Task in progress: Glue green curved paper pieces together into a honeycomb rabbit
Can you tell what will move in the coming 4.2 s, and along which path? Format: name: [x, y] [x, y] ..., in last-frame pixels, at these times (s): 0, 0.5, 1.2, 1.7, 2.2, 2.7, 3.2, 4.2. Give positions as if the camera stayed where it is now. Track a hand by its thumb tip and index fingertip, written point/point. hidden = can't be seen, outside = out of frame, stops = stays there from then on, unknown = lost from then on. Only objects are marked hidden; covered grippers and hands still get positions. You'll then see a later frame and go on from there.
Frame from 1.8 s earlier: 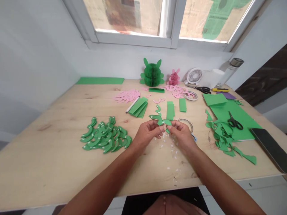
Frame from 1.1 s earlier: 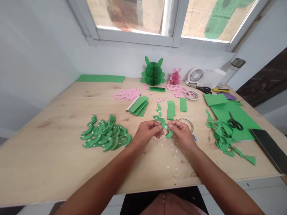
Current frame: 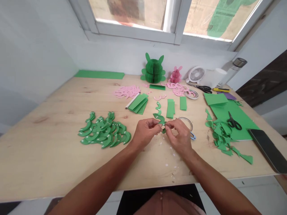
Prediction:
right hand: [169, 127]/[166, 128] [168, 127]/[166, 128] [168, 127]/[167, 128] [168, 127]/[167, 128] [169, 127]/[167, 128] [169, 127]/[167, 128] [170, 123]/[167, 125] [168, 125]/[167, 122]

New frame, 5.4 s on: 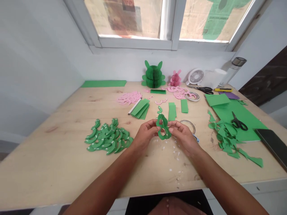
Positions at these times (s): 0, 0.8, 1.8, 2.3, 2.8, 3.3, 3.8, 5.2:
green curved paper piece stack: [163, 127] [161, 130] [164, 134] stops
left hand: [163, 128]/[164, 123] [164, 127]/[161, 129] [164, 132]/[165, 134] stops
right hand: [169, 129]/[168, 126] [167, 129]/[166, 126] [167, 130]/[167, 129] [167, 131]/[166, 129] [168, 130]/[165, 131] [169, 130]/[167, 128] [168, 130]/[167, 133] [169, 131]/[167, 134]

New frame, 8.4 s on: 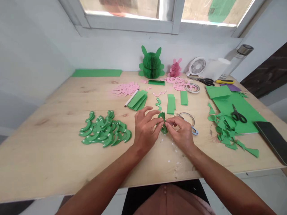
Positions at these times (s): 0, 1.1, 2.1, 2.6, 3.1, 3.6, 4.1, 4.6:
left hand: [161, 121]/[164, 122] [161, 121]/[163, 121] [157, 120]/[159, 122] [160, 117]/[160, 118] [164, 121]/[165, 122] [164, 120]/[163, 121] [166, 121]/[165, 121] [166, 121]/[164, 123]
right hand: [167, 123]/[165, 126] [168, 123]/[166, 125] [170, 119]/[170, 120] [170, 118]/[170, 119] [167, 121]/[168, 122] stops

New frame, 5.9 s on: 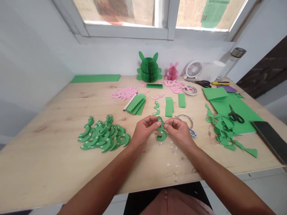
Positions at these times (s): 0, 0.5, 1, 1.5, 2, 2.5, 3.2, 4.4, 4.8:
green curved paper piece stack: [161, 128] [160, 131] [162, 130] [163, 129] [162, 128] [159, 122] [161, 120] [158, 121] [155, 119]
left hand: [162, 123]/[161, 122] [159, 120]/[158, 124] [163, 124]/[161, 127] [163, 126]/[164, 126] [162, 124]/[161, 124] [158, 119]/[155, 119] [159, 120]/[158, 116] [161, 125]/[156, 113] [158, 124]/[152, 110]

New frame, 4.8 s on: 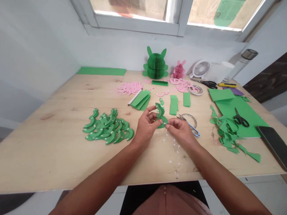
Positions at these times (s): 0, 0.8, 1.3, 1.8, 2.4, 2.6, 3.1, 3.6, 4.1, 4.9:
right hand: [165, 125]/[166, 126] [168, 123]/[168, 123] [169, 124]/[169, 123] [169, 125]/[169, 126] [168, 125]/[167, 126] [169, 124]/[167, 125] [170, 125]/[168, 125] [171, 125]/[169, 126] [174, 124]/[170, 124] [173, 122]/[169, 126]

